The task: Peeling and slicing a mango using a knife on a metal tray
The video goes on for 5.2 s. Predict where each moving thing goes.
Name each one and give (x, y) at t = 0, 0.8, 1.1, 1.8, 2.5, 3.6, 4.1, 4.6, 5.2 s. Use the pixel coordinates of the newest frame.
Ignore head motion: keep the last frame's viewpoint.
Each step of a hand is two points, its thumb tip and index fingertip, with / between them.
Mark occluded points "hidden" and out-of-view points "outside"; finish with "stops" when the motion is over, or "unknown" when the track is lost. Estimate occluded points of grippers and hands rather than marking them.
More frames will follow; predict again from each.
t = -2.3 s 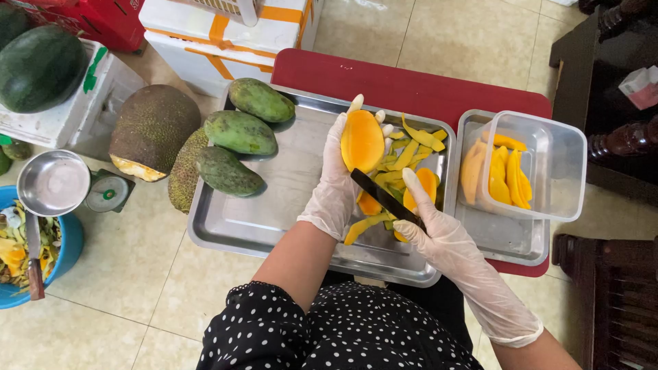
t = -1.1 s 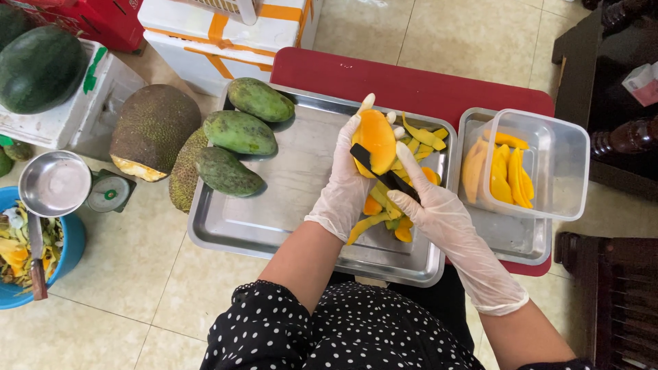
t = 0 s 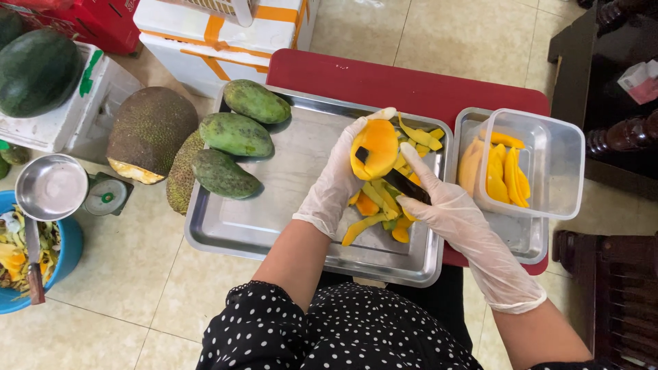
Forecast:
black-bladed knife with wooden handle: (401, 183) (402, 175) (403, 174) (402, 168) (430, 159) (422, 175) (420, 180) (400, 205) (400, 205)
peeled mango piece: (374, 150) (382, 171) (382, 177) (381, 186) (381, 191) (364, 181) (366, 163) (376, 155) (379, 154)
thin mango slice: hidden hidden hidden hidden (418, 195) (412, 194) (391, 197) stops
left hand: (368, 108)/(383, 107) (378, 131)/(390, 138) (380, 145)/(390, 152) (386, 159)/(392, 169) (387, 181)/(405, 172) (358, 161)/(356, 148) (353, 142)/(351, 132) (359, 138)/(349, 116) (361, 125)/(361, 115)
right hand: (401, 198)/(410, 146) (398, 187)/(401, 137) (405, 191)/(399, 141) (406, 186)/(395, 144) (425, 178)/(424, 149) (414, 193)/(428, 154) (417, 193)/(418, 169) (397, 221)/(400, 177) (407, 222)/(406, 175)

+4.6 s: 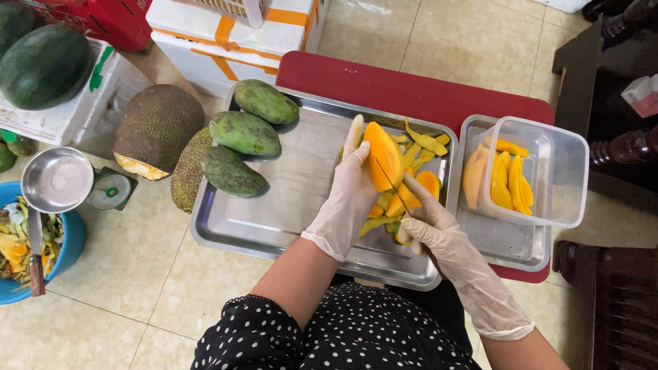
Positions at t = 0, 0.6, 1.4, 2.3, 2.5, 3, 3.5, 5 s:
black-bladed knife with wooden handle: (406, 208) (407, 207) (408, 208) (406, 205) (410, 207) (408, 204) (416, 199) (387, 176)
peeled mango piece: (383, 157) (387, 157) (392, 152) (391, 165) (396, 168) (397, 169) (401, 168) (403, 187)
left hand: (368, 140)/(358, 118) (370, 127)/(369, 118) (389, 111)/(412, 108) (394, 137)/(410, 128) (401, 137)/(420, 127) (402, 138)/(425, 131) (405, 137)/(419, 128) (391, 147)/(408, 144)
right hand: (404, 222)/(407, 179) (414, 224)/(413, 177) (405, 228)/(414, 172) (404, 217)/(411, 162) (407, 225)/(413, 164) (406, 221)/(414, 159) (409, 212)/(419, 153) (403, 224)/(402, 152)

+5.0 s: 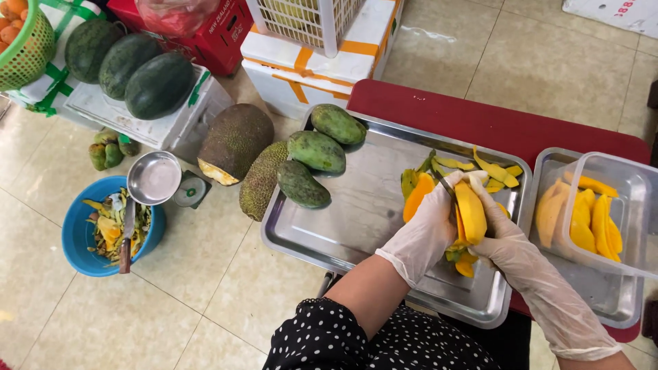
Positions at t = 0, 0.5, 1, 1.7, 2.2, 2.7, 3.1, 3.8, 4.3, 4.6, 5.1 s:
black-bladed knife with wooden handle: (453, 199) (456, 191) (460, 191) (484, 227) (480, 223) (454, 192) (449, 194) (453, 200) (459, 197) stops
peeled mango piece: (469, 213) (471, 216) (479, 222) (460, 224) (450, 219) (466, 219) (461, 221) (454, 223) stops
left hand: (459, 172)/(477, 171) (446, 166)/(478, 163) (498, 198)/(496, 172) (469, 186)/(487, 182) (469, 180)/(491, 190) (471, 200)/(478, 213) (466, 201)/(477, 217) (455, 213)/(460, 217) (459, 213)/(463, 209) (454, 212)/(457, 206) (452, 206)/(455, 212)
right hand: (468, 250)/(471, 177) (463, 240)/(476, 181) (461, 235)/(487, 186) (460, 235)/(473, 189) (464, 234)/(467, 189) (485, 240)/(483, 201) (486, 240)/(488, 214) (470, 234)/(473, 194) (475, 233)/(482, 204) (470, 232)/(477, 199) (476, 232)/(480, 195)

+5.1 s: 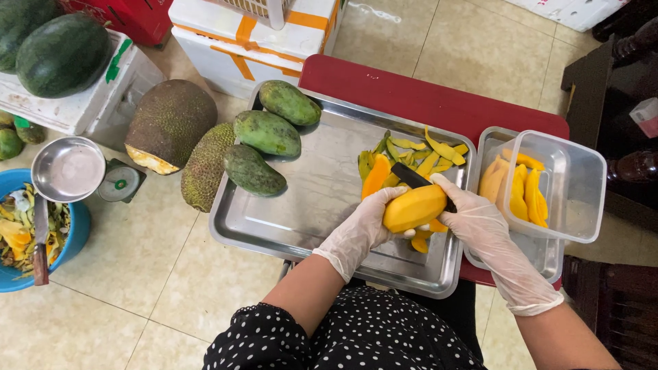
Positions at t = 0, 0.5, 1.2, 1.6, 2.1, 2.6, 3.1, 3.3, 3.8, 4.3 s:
black-bladed knife with wooden handle: (419, 182) (425, 184) (439, 189) (445, 180) (454, 186) (474, 184) (452, 175) (462, 192) (433, 232) (431, 230)
peeled mango piece: (414, 208) (408, 205) (419, 198) (418, 194) (409, 196) (418, 183) (417, 194) (403, 175) (396, 168) (403, 175)
thick oval mango slice: hidden hidden (441, 211) (465, 207) (460, 207) (489, 195) stops
left hand: (410, 189)/(412, 194) (400, 188)/(408, 187) (424, 202)/(425, 176) (420, 194)/(409, 181) (410, 192)/(399, 183) (410, 176)/(408, 171) (414, 164)/(427, 165) (400, 143)/(413, 135) (391, 134)/(398, 119) (394, 130)/(427, 142)
right hand: (433, 213)/(435, 176) (437, 212)/(435, 171) (426, 206)/(443, 185) (424, 200)/(442, 181) (446, 201)/(454, 186) (453, 192)/(465, 168) (434, 190)/(460, 141) (458, 217)/(481, 157) (437, 255)/(451, 196) (433, 249)/(439, 197)

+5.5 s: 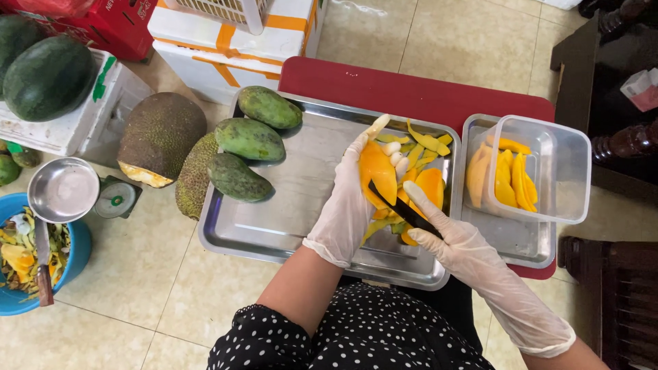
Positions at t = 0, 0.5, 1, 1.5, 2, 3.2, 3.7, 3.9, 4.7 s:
black-bladed knife with wooden handle: (413, 218) (414, 207) (416, 206) (425, 202) (426, 203) (421, 188) (439, 183) (454, 179) (450, 197)
peeled mango piece: (377, 175) (390, 192) (391, 194) (394, 196) (390, 207) (385, 215) (385, 214) (387, 210) (418, 177)
long mango slice: hidden hidden hidden hidden (404, 193) (401, 206) (401, 202) (402, 198) (428, 199)
left hand: (368, 134)/(384, 122) (382, 154)/(402, 144) (380, 155)/(404, 150) (385, 153)/(409, 147) (395, 191)/(398, 165) (397, 199)/(411, 183) (398, 196)/(413, 182) (403, 191)/(411, 175) (427, 186)/(419, 171)
right hand: (408, 234)/(409, 188) (403, 211)/(408, 173) (408, 216)/(411, 179) (409, 204)/(415, 165) (413, 213)/(417, 171) (417, 202)/(412, 165) (438, 200)/(435, 153) (440, 194)/(460, 153) (433, 197)/(461, 164)

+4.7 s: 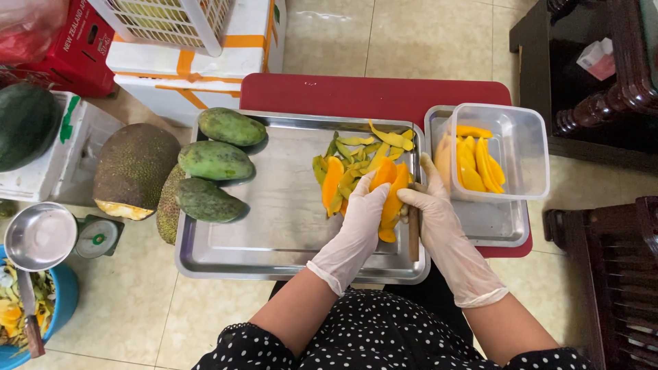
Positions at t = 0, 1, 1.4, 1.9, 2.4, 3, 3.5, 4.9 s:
black-bladed knife with wooden handle: (414, 190) (525, 153) (509, 157) (463, 195) (433, 195) (418, 184) (407, 187) (402, 194)
peeled mango piece: (382, 176) (330, 187) (348, 186) (349, 183) (346, 178) (346, 178) (346, 178) hidden
thick oval mango slice: (395, 189) (395, 189) (395, 189) (395, 189) (395, 189) (400, 190) (386, 190) (372, 137)
long mango slice: (395, 195) (495, 165) stops
left hand: (389, 183)/(381, 170) (325, 184)/(322, 173) (343, 187)/(341, 166) (330, 176)/(344, 182) (378, 197)/(375, 175) (385, 189)/(389, 154) (381, 182)/(368, 156) (363, 109)/(363, 105)
right hand: (397, 193)/(421, 157) (516, 170)/(548, 115) (490, 173)/(527, 118) (452, 215)/(475, 159) (420, 198)/(440, 163) (409, 197)/(426, 158) (391, 196)/(409, 153) (416, 215)/(419, 173)

